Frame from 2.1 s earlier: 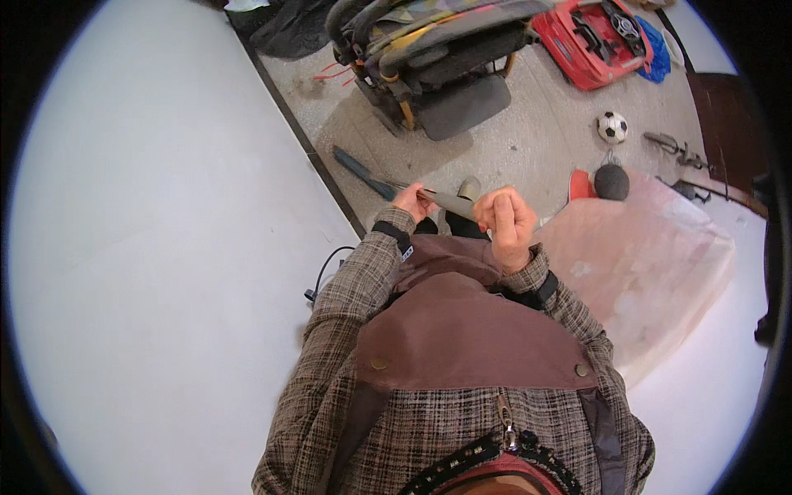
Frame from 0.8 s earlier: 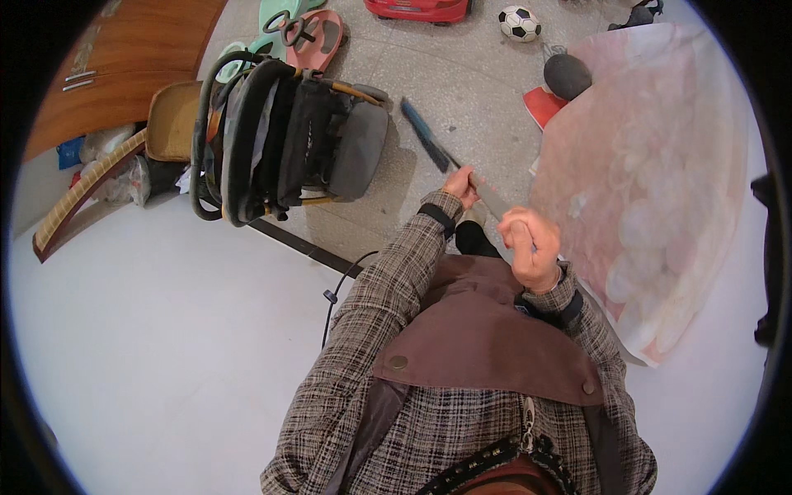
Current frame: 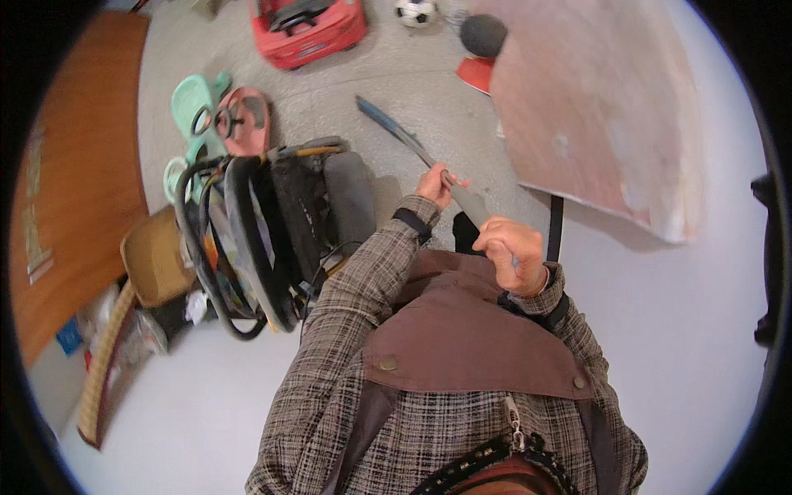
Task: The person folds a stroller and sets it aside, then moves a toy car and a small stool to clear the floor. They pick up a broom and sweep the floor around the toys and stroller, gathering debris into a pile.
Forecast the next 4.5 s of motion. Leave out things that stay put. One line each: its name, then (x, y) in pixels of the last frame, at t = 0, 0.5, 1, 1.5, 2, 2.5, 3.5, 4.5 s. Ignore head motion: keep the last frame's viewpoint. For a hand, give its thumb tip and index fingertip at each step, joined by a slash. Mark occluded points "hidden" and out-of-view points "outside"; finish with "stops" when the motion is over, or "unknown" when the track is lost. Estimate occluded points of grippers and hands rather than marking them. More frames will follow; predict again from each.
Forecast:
broom with blue head and grey handle: (423, 156) (490, 233) (551, 319) (518, 255) (540, 202) (471, 130) (517, 103) (532, 74)
left hand: (442, 164)/(445, 174) (493, 238)/(494, 251) (538, 316)/(531, 320) (502, 253)/(499, 259) (535, 222)/(532, 225) (480, 164)/(477, 171) (520, 133)/(519, 137) (544, 107)/(546, 112)
right hand: (485, 242)/(480, 246) (557, 335)/(547, 337) (554, 389)/(555, 390) (542, 339)/(537, 338) (561, 275)/(556, 277) (513, 217)/(507, 218) (584, 156)/(579, 158) (593, 112)/(589, 109)

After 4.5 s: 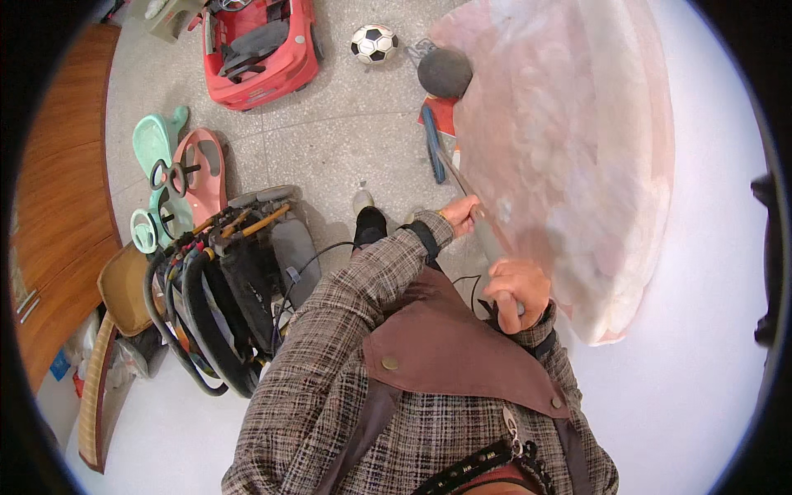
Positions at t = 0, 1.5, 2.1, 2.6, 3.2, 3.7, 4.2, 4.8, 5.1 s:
broom with blue head and grey handle: (463, 187) (359, 57) (295, 72) (256, 80) (332, 145) (250, 89) (182, 152) (177, 202) (170, 197)
grey stroller with multicolored canopy: (229, 291) (229, 291) (229, 291) (229, 291) (229, 291) (229, 291) (229, 291) (222, 313) (229, 322)
left hand: (483, 199)/(483, 206) (410, 70)/(412, 82) (350, 69)/(356, 75) (307, 65)/(319, 61) (359, 131)/(360, 126) (283, 68)/(292, 59) (231, 298)/(236, 291) (226, 351)/(235, 352) (241, 371)/(248, 370)
right hand: (497, 288)/(490, 289) (461, 20)/(453, 34) outside/(331, 13) outside (277, 62)/(297, 62) (233, 7)/(248, 6) (171, 79)/(196, 73) (129, 138)/(152, 130) (129, 131)/(150, 126)

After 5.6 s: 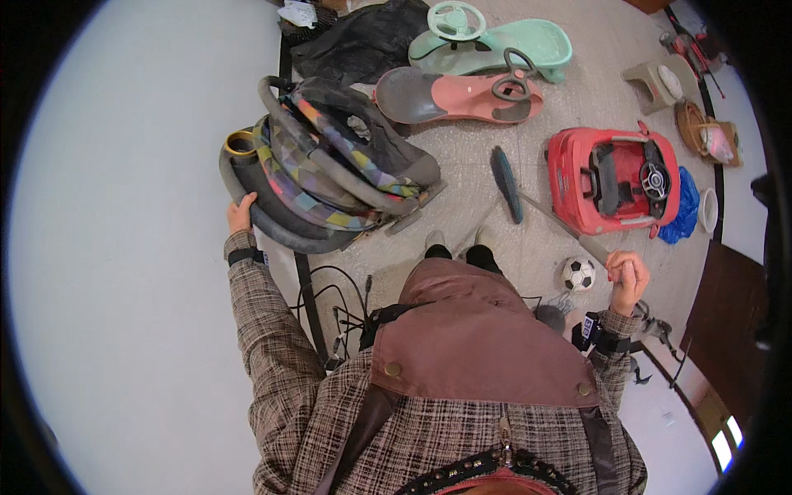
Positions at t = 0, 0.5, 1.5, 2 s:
broom with blue head and grey handle: (552, 219) (551, 212) (599, 214) (530, 217)
grey stroller with multicolored canopy: (334, 167) (316, 173) (387, 159) (387, 159)
left hand: (254, 193)/(252, 196) (226, 194)/(222, 200) (532, 235)/(530, 239) (518, 222)/(527, 232)
right hand: (628, 261)/(615, 265) (626, 257)/(614, 263) (651, 257)/(643, 266) (627, 243)/(619, 258)

